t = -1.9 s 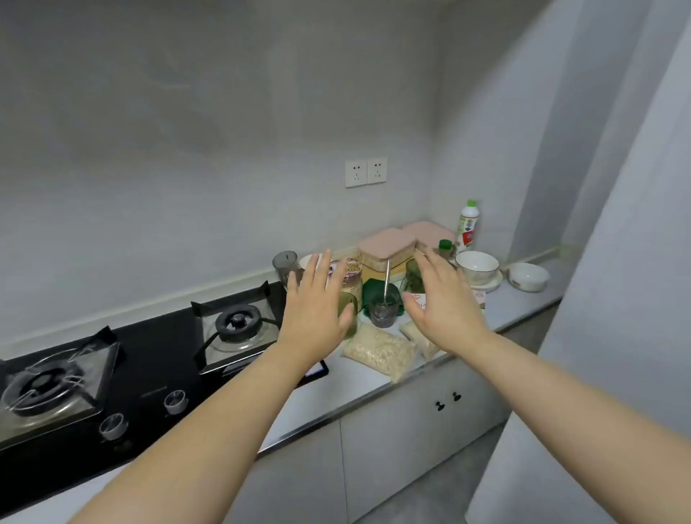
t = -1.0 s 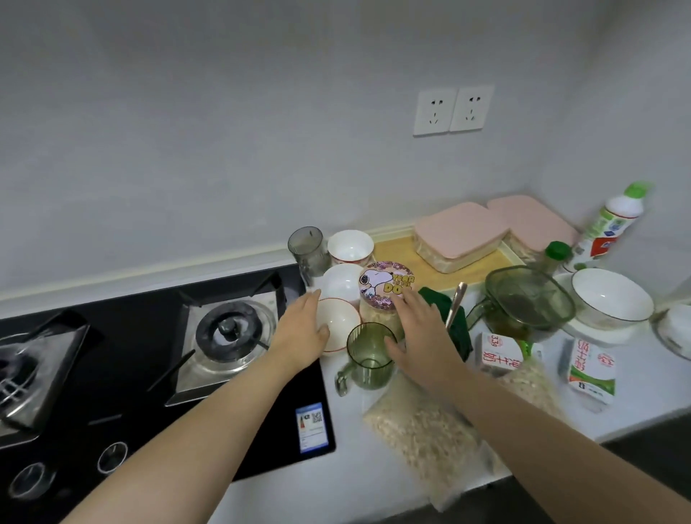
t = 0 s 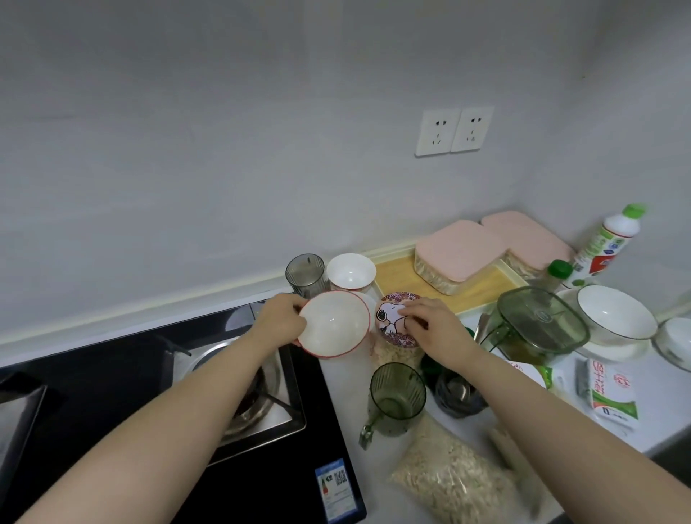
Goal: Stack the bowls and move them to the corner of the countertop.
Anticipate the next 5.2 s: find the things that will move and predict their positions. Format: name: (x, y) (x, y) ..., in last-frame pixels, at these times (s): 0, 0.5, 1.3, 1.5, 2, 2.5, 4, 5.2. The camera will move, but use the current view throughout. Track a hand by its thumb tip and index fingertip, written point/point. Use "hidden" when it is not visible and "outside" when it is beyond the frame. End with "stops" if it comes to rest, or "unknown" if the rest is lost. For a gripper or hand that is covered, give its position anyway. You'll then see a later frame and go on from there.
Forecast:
red-rimmed bowl: (334, 324) (390, 294) (408, 298) (413, 299) (412, 305) (410, 323) (402, 328) (407, 323)
plain white bowl: (367, 299) (367, 299) (349, 314) (352, 310) (381, 247) (417, 285) (408, 291) (411, 289)
white bowl with red pattern: (351, 272) (351, 272) (351, 272) (351, 272) (351, 272) hidden (349, 272) (391, 216)
left hand: (292, 321)/(314, 315) (345, 290)/(363, 284) (337, 326)/(326, 328) (338, 320)/(338, 330) (343, 256)/(352, 257) (373, 271)/(375, 277) (359, 285)/(352, 290) (352, 225)/(364, 239)
right hand: (406, 322)/(397, 311) (422, 283)/(414, 290) (442, 298)/(429, 286) (450, 302)/(435, 294) (450, 305)/(437, 304) (443, 272)/(433, 291) (439, 294)/(429, 286) (434, 288)/(430, 290)

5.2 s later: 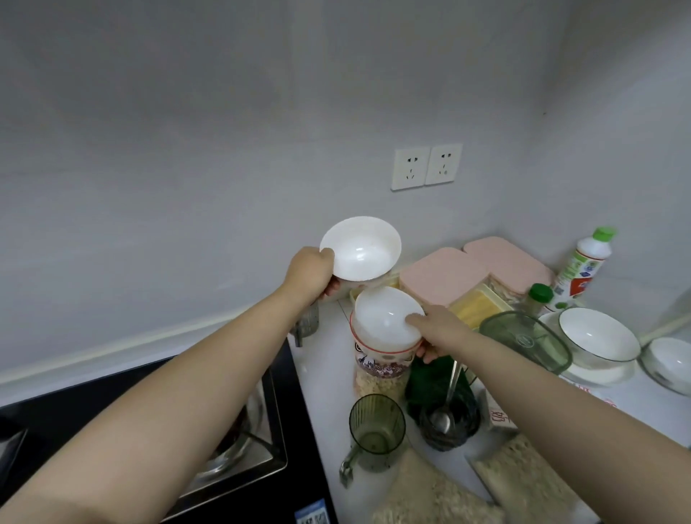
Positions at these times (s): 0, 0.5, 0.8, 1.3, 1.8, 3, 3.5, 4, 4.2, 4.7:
red-rimmed bowl: (385, 353) (391, 353) (389, 355) (386, 356) (428, 359) (538, 342) (539, 327) (528, 316) (528, 316) (550, 313)
plain white bowl: (387, 319) (392, 340) (390, 347) (387, 348) (431, 353) (540, 333) (540, 319) (528, 308) (529, 308) (556, 307)
white bowl with red pattern: (361, 250) (391, 299) (391, 308) (388, 309) (433, 315) (534, 307) (527, 291) (510, 276) (511, 278) (543, 274)
large dark-rimmed bowl: (598, 338) (598, 338) (598, 338) (598, 338) (598, 338) (596, 337) (620, 311) (559, 317) (544, 323) (572, 337)
left hand: (324, 259)/(336, 272) (353, 291)/(356, 310) (355, 300)/(351, 296) (361, 323)/(365, 316) (411, 334)/(417, 322) (514, 326)/(506, 310) (512, 316)/(505, 302) (492, 304)/(487, 291) (492, 303)/(487, 292) (515, 294)/(511, 286)
right hand: (408, 317)/(408, 319) (418, 290)/(419, 309) (423, 306)/(422, 304) (414, 322)/(404, 306) (458, 329)/(446, 303) (617, 352)/(630, 358) (643, 344)/(648, 333) (587, 331)/(577, 327) (567, 328)/(563, 332) (570, 264)/(560, 275)

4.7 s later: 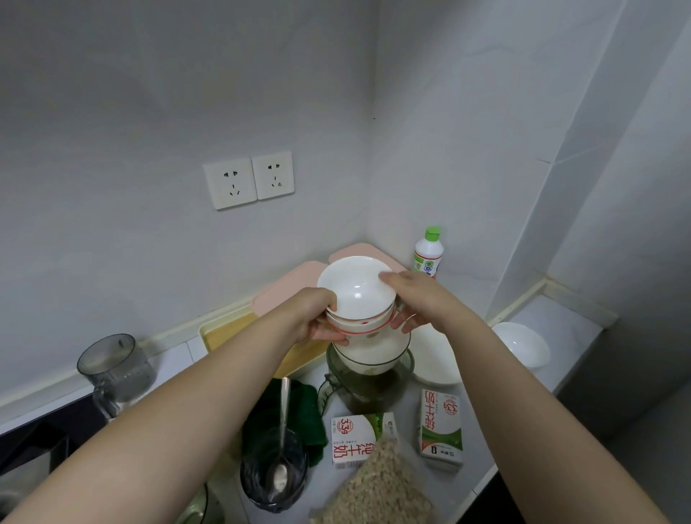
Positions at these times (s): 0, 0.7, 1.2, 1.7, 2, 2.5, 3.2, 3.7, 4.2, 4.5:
red-rimmed bowl: (360, 333) (370, 347) (370, 351) (369, 357) stops
plain white bowl: (360, 326) (369, 340) (370, 345) (369, 350) stops
white bowl with red pattern: (357, 288) (368, 305) (368, 310) (368, 316) (364, 316) (368, 317) (371, 324) stops
white bowl with faint floral print: (521, 346) (521, 346) (521, 346) (521, 346) (521, 346) (521, 346) (518, 346) (511, 339) (448, 277) (395, 275)
left hand: (333, 314)/(336, 304) (341, 320)/(343, 318) (346, 324)/(343, 315) (344, 319)/(343, 315) (339, 310)/(333, 319) (349, 308)/(336, 284) (343, 303)/(347, 306) (345, 307)/(351, 299) (341, 316)/(346, 320) (340, 305)/(342, 319)
right hand: (380, 274)/(381, 285) (396, 309)/(396, 306) (398, 315)/(401, 310) (392, 321)/(398, 302) (392, 316)/(396, 295) (404, 295)/(396, 306) (485, 358)/(492, 364) (492, 346)/(506, 361) (434, 300)/(448, 313) (395, 300)/(411, 301)

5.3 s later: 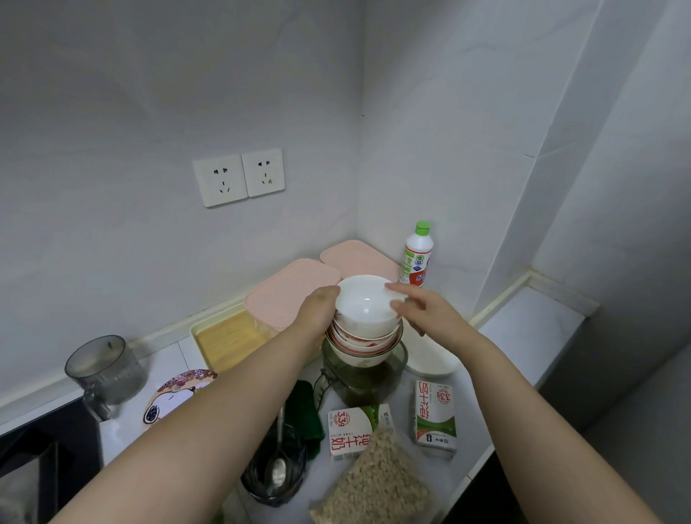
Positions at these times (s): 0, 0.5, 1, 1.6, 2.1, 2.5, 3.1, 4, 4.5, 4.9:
red-rimmed bowl: (365, 350) (364, 350) (367, 346) (435, 323) (431, 341) (428, 344) stops
plain white bowl: (365, 344) (364, 344) (369, 340) (437, 317) (433, 336) (429, 339) stops
white bowl with red pattern: (365, 337) (365, 338) (371, 332) (440, 309) (435, 329) (432, 334) (431, 337) stops
large dark-rimmed bowl: (365, 360) (364, 360) (366, 356) (433, 330) (429, 346) (426, 350) stops
white bowl with faint floral print: (367, 305) (367, 306) (375, 302) (446, 288) (440, 307) (438, 311) stops
left hand: (337, 289)/(346, 291) (340, 291)/(344, 309) (346, 284)/(351, 299) (424, 266)/(419, 281) (420, 288)/(406, 302) (417, 289)/(405, 302) (424, 288)/(402, 306) (408, 285)/(420, 311) (407, 292)/(420, 310) (413, 305)/(421, 317)
right hand: (389, 301)/(383, 288) (392, 290)/(380, 301) (385, 306)/(390, 304) (460, 299)/(455, 298) (453, 313)/(454, 315) (455, 317)/(455, 317) (488, 309)/(475, 321) (464, 319)/(447, 330) (460, 309)/(444, 326) (461, 322)/(446, 328)

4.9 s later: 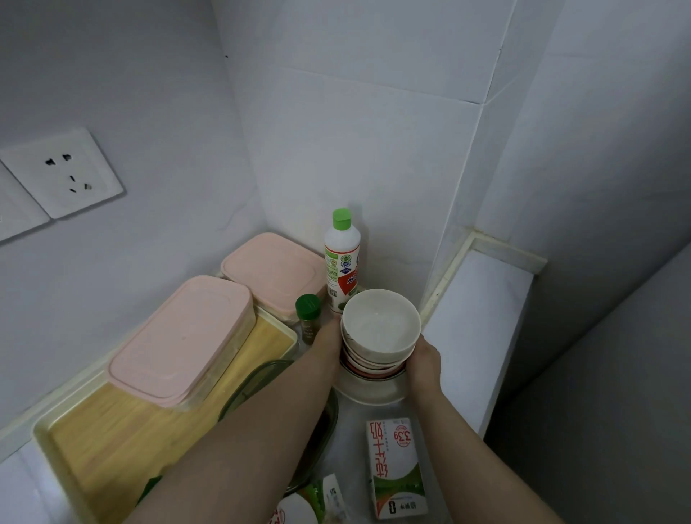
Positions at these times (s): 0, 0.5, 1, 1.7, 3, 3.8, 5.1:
red-rimmed bowl: (376, 372) (382, 348) (359, 354) outside hidden hidden hidden
plain white bowl: (377, 366) (383, 342) (360, 346) outside hidden hidden hidden
white bowl with red pattern: (378, 360) (386, 335) (360, 336) (123, 514) hidden hidden hidden
large dark-rimmed bowl: (375, 378) (381, 356) (358, 366) outside hidden hidden hidden
white bowl with faint floral print: (381, 325) (389, 299) (362, 290) (103, 443) hidden hidden hidden
white plate: (374, 386) (379, 370) (357, 405) outside hidden hidden hidden
left hand: (350, 317)/(362, 327) (358, 284)/(361, 293) (310, 287)/(334, 304) outside/(81, 479) unknown
right hand: (409, 329)/(394, 342) (419, 308)/(410, 325) (402, 299)/(386, 312) (191, 411)/(166, 450) unknown

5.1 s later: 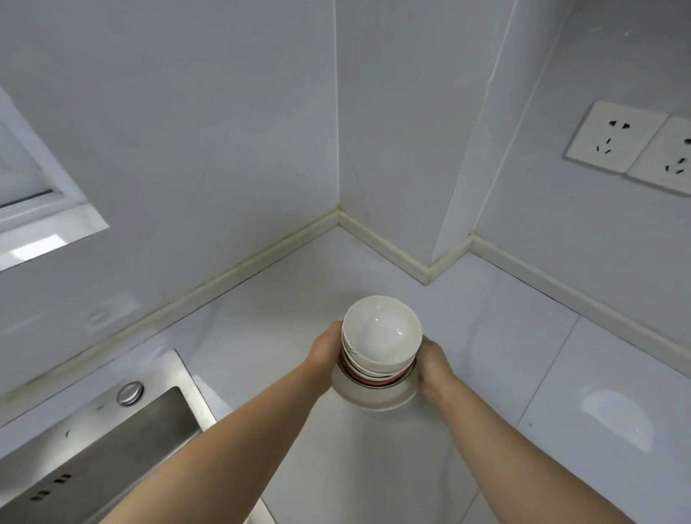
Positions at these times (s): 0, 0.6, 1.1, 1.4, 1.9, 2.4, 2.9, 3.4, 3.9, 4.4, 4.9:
red-rimmed bowl: (376, 377) (371, 371) (366, 348) (359, 325) (344, 278) (334, 253) (332, 253) (327, 261) (334, 252) (328, 249) (328, 249)
plain white bowl: (377, 372) (372, 366) (367, 343) (360, 320) (344, 273) (334, 248) (333, 249) (328, 257) (335, 247) (329, 244) (329, 244)
white bowl with red pattern: (379, 365) (374, 359) (368, 336) (361, 314) (345, 268) (335, 243) (333, 244) (328, 252) (335, 242) (330, 239) (330, 239)
large dark-rimmed bowl: (375, 385) (370, 378) (365, 357) (359, 332) (343, 284) (334, 258) (332, 259) (327, 267) (334, 257) (327, 255) (327, 255)
white bowl with faint floral print: (382, 333) (377, 328) (369, 309) (363, 286) (345, 243) (335, 220) (333, 221) (328, 228) (334, 219) stops
white plate: (374, 392) (369, 388) (363, 365) (356, 339) (342, 288) (332, 261) (330, 262) (327, 269) (333, 261) (323, 259) (323, 259)
left hand: (355, 323)/(365, 331) (333, 386)/(327, 368) (332, 369)/(332, 353) (333, 345)/(329, 327) (321, 295)/(318, 283) (315, 270)/(308, 257) (313, 273)/(304, 259) (311, 280)/(305, 273) (314, 270)/(306, 257) (322, 278)/(322, 280) (352, 293)/(356, 273)
right hand: (401, 337)/(387, 339) (412, 391)/(403, 395) (402, 371)/(392, 366) (393, 347)/(385, 341) (376, 299)/(369, 296) (363, 272)/(358, 271) (361, 270)/(356, 271) (360, 274)/(356, 279) (366, 268)/(360, 271) (372, 268)/(373, 278) (411, 292)/(406, 292)

